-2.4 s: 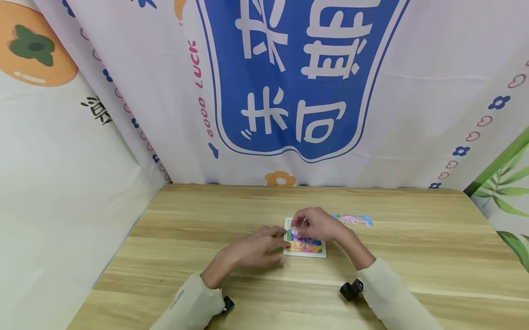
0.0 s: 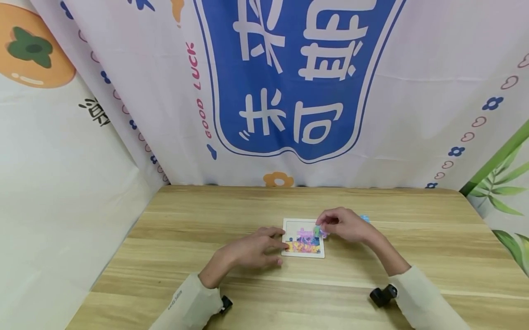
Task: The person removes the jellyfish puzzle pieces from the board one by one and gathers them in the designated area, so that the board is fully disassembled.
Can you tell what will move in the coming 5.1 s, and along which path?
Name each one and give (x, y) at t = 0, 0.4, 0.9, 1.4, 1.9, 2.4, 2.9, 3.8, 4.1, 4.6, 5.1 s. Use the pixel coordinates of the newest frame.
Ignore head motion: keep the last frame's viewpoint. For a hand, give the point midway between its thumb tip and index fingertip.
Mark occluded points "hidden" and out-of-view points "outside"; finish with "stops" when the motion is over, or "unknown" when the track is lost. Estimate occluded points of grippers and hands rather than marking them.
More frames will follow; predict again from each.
green and purple puzzle piece: (320, 232) (329, 230) (335, 230) (337, 232) (336, 232) (338, 230) (337, 231) hidden hidden hidden hidden
right hand: (311, 227) (320, 225) (326, 225) (327, 227) (329, 231) (331, 229) (330, 230) (315, 229) (310, 229) (302, 231) (297, 235)

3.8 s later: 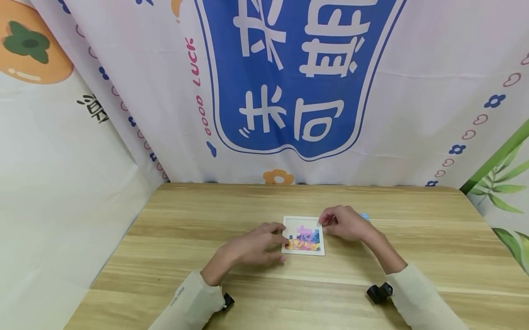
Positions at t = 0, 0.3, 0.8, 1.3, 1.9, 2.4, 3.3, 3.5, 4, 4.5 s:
pink and purple puzzle piece: (303, 234) (303, 234) (303, 234) (302, 234) (303, 233) (302, 231) (314, 231) (323, 230) (339, 228) (350, 228)
right hand: (315, 227) (310, 227) (302, 229) (297, 233) (296, 232) (295, 230) (311, 224) (319, 223) (332, 221) (344, 222)

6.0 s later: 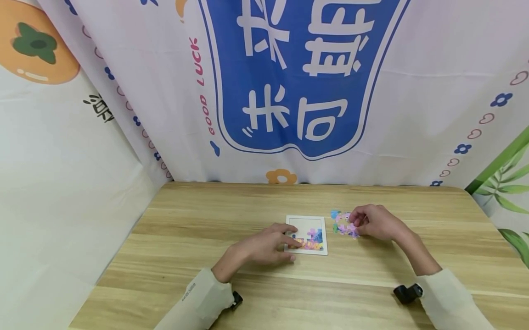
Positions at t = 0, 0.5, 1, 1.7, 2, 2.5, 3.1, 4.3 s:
left hand: (291, 252) (291, 252) (291, 252) (292, 252) (292, 252) (302, 250) stops
right hand: (346, 228) (346, 227) (334, 229) (319, 227) (313, 229) (312, 231) (310, 233) (314, 224)

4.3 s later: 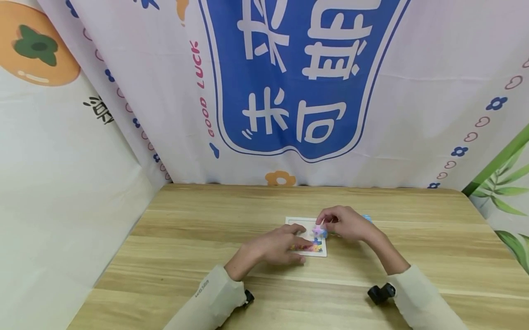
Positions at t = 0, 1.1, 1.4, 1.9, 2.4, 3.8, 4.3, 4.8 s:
blue and pink puzzle piece: (320, 231) (344, 228) (345, 228) (353, 228) (364, 229) (371, 234) stops
right hand: (313, 225) (336, 222) (338, 222) (344, 221) (355, 222) (362, 233) (362, 231) (345, 228)

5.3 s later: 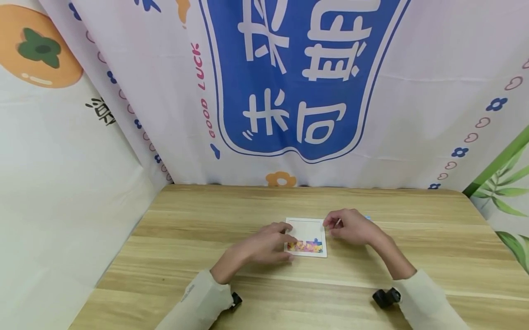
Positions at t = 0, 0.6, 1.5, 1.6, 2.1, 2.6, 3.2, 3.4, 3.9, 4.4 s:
yellow corner puzzle piece: (293, 246) (293, 246) (294, 245) (294, 245) (294, 244) (298, 244) (314, 244) (318, 243) (329, 244) (334, 245)
left hand: (287, 249) (278, 256) stops
right hand: (319, 231) (302, 237) (291, 244) (291, 243) (289, 240) (293, 238) (307, 237) (311, 237) (320, 238) (324, 239)

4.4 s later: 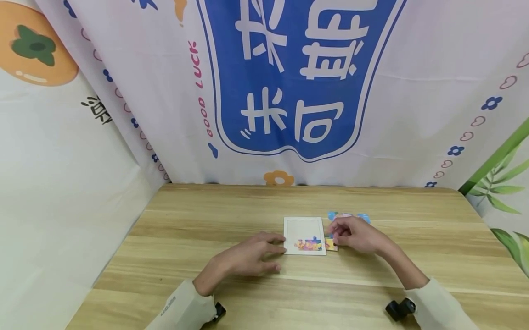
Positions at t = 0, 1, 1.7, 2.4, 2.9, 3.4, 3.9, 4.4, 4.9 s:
right hand: (322, 238) (329, 242) (329, 242) (319, 239) (310, 239) (300, 241) stops

